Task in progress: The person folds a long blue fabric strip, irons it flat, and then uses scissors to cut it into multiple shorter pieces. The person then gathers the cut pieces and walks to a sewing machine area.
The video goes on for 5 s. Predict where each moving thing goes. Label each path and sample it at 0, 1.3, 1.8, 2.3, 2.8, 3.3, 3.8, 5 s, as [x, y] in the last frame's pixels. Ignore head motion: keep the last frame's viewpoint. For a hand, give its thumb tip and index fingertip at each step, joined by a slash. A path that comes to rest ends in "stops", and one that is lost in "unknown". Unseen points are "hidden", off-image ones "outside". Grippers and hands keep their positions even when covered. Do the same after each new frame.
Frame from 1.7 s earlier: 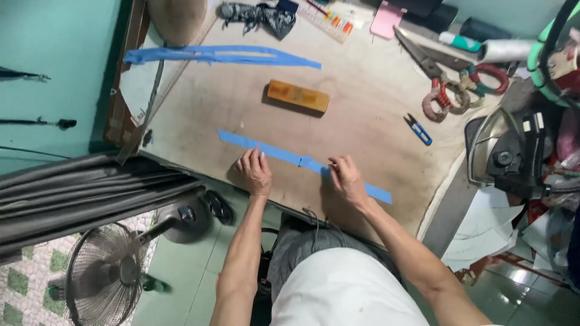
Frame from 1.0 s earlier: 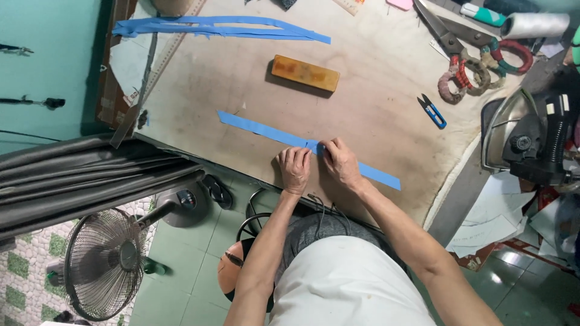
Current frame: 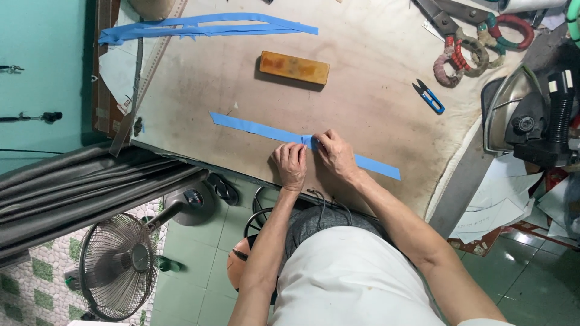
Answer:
steam iron with black handle: [530, 118] [530, 118] [530, 118] [530, 118] [530, 118] [530, 118] [526, 116] [339, 156]
right hand: [318, 145]/[314, 136] [319, 148]/[312, 140] [319, 150]/[312, 142] [318, 151]/[311, 143] [318, 151]/[311, 143] [448, 97]/[452, 81] [531, 82]/[574, 74] [326, 165]/[337, 151]

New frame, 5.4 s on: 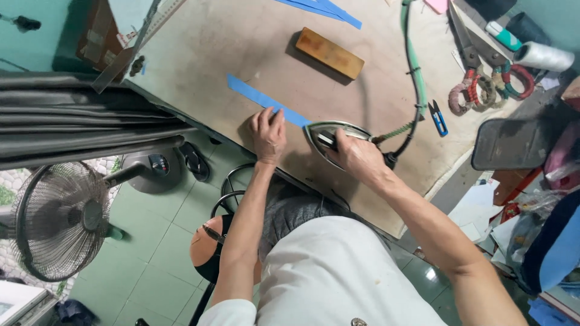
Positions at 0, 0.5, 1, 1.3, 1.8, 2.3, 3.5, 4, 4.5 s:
steam iron with black handle: [341, 145] [334, 137] [340, 152] [345, 154] [358, 165] [468, 186] [550, 163] [550, 163] hidden
large shears with red and pink wrapped handles: [471, 66] [471, 66] [471, 66] [471, 66] [471, 66] [471, 66] [467, 67] [401, 154] [295, 176]
left hand: [280, 117]/[281, 112] [272, 116]/[273, 109] [268, 117]/[270, 108] [269, 117]/[271, 109] [271, 116]/[272, 108] [270, 118]/[272, 109] [270, 116]/[270, 105] [296, 126]/[300, 123] [312, 137]/[310, 133]
right hand: [326, 153]/[340, 143] [320, 144]/[333, 137] [321, 157]/[334, 150] [322, 161]/[335, 154] [331, 175]/[342, 167] [448, 167]/[455, 172] [459, 94]/[468, 87] [377, 174]/[377, 172] [278, 184]/[272, 188]

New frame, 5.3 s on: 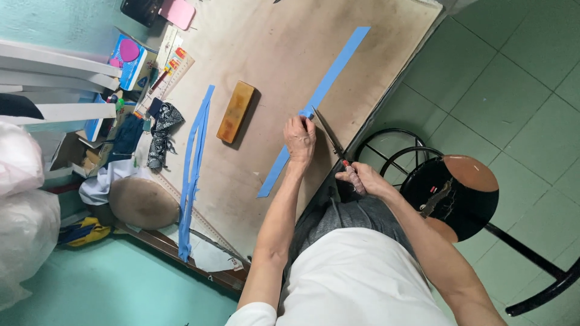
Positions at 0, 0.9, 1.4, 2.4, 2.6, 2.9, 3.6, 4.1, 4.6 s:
large shears with red and pink wrapped handles: [342, 157] [329, 165] [330, 163] [321, 168] [320, 168] [321, 165] [321, 165] [359, 85] outside
left hand: [307, 121]/[304, 121] [296, 115]/[295, 114] [295, 115]/[294, 114] [296, 115]/[294, 115] [296, 116]/[294, 115] [295, 116]/[294, 115] [292, 117]/[292, 113] [284, 114]/[284, 114] [324, 114]/[324, 113]
right hand: [341, 170]/[348, 181] [318, 179]/[327, 188] [324, 179]/[331, 187] [321, 178]/[322, 191] [321, 177]/[320, 190] [319, 177]/[318, 189] [319, 181]/[330, 193] [362, 102]/[373, 111] [315, 11]/[315, 2]

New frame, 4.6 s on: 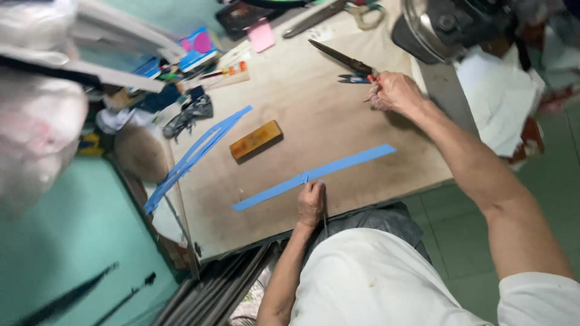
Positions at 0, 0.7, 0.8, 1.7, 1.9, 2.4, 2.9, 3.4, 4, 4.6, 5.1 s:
large shears with red and pink wrapped handles: [365, 71] [361, 36] [366, 38] stops
left hand: [322, 185]/[323, 184] [216, 182]/[217, 181] [203, 177]/[204, 175] [234, 276]/[231, 273] [228, 278]/[222, 278] [357, 156]/[356, 151] [377, 154]/[379, 148] [380, 154]/[379, 150] [383, 159]/[384, 156] stops
right hand: [372, 103]/[377, 96] [382, 49]/[382, 39] [386, 67]/[382, 62] [420, 136]/[422, 135] [415, 132]/[416, 130] [385, 146]/[385, 137] [389, 149]/[388, 143] [391, 151]/[390, 146] [397, 154]/[392, 152] stops

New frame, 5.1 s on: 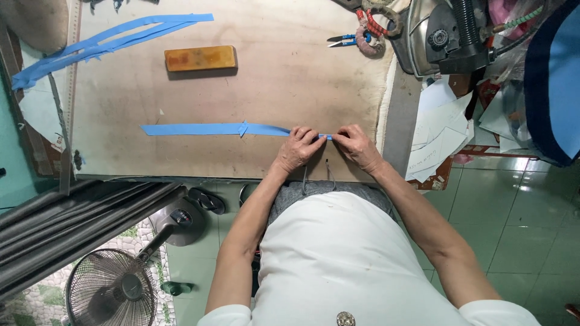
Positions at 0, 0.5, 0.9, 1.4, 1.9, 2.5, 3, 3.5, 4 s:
steam iron with black handle: [445, 36] [445, 36] [445, 36] [445, 30] [404, 105] [366, 159] [369, 154] [365, 148] [356, 142]
left hand: [321, 142]/[325, 139] [320, 143]/[326, 138] [321, 143]/[328, 139] [318, 140]/[326, 137] [321, 142]/[327, 140] [321, 143]/[327, 140] [303, 135]/[310, 132] [300, 132]/[302, 136] [296, 132]/[300, 136]
right hand: [337, 140]/[333, 137] [338, 142]/[332, 138] [339, 142]/[335, 132] [449, 17]/[474, 2] [398, 100]/[410, 88] [357, 166]/[365, 154] [363, 162]/[368, 149] [357, 160]/[366, 146] [340, 157]/[352, 143]

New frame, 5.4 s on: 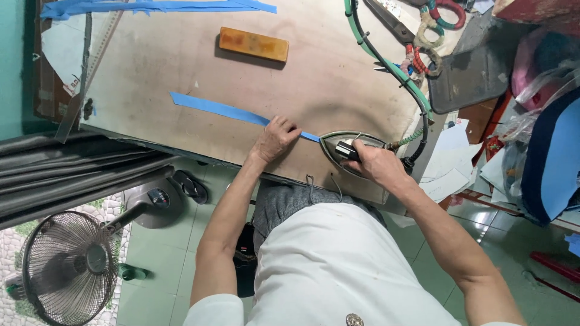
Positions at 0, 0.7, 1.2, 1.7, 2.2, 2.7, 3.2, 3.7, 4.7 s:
steam iron with black handle: [355, 155] [343, 149] [344, 148] [333, 144] [326, 141] [324, 141] [322, 140] [307, 135] [299, 133]
left hand: [298, 128]/[298, 132] [289, 128]/[293, 127] [282, 124]/[283, 129] [280, 125]/[282, 129] [274, 124]/[277, 119] [267, 123]/[271, 121] [263, 123]/[268, 125] [263, 121]/[268, 124] [253, 118]/[256, 117]
right hand: [348, 165]/[358, 152] [335, 159]/[345, 146] [336, 160]/[347, 146] [324, 156]/[334, 142] [317, 153]/[327, 140] [318, 153]/[327, 139] [317, 152]/[325, 138] [300, 148]/[310, 133] [293, 145]/[303, 132]

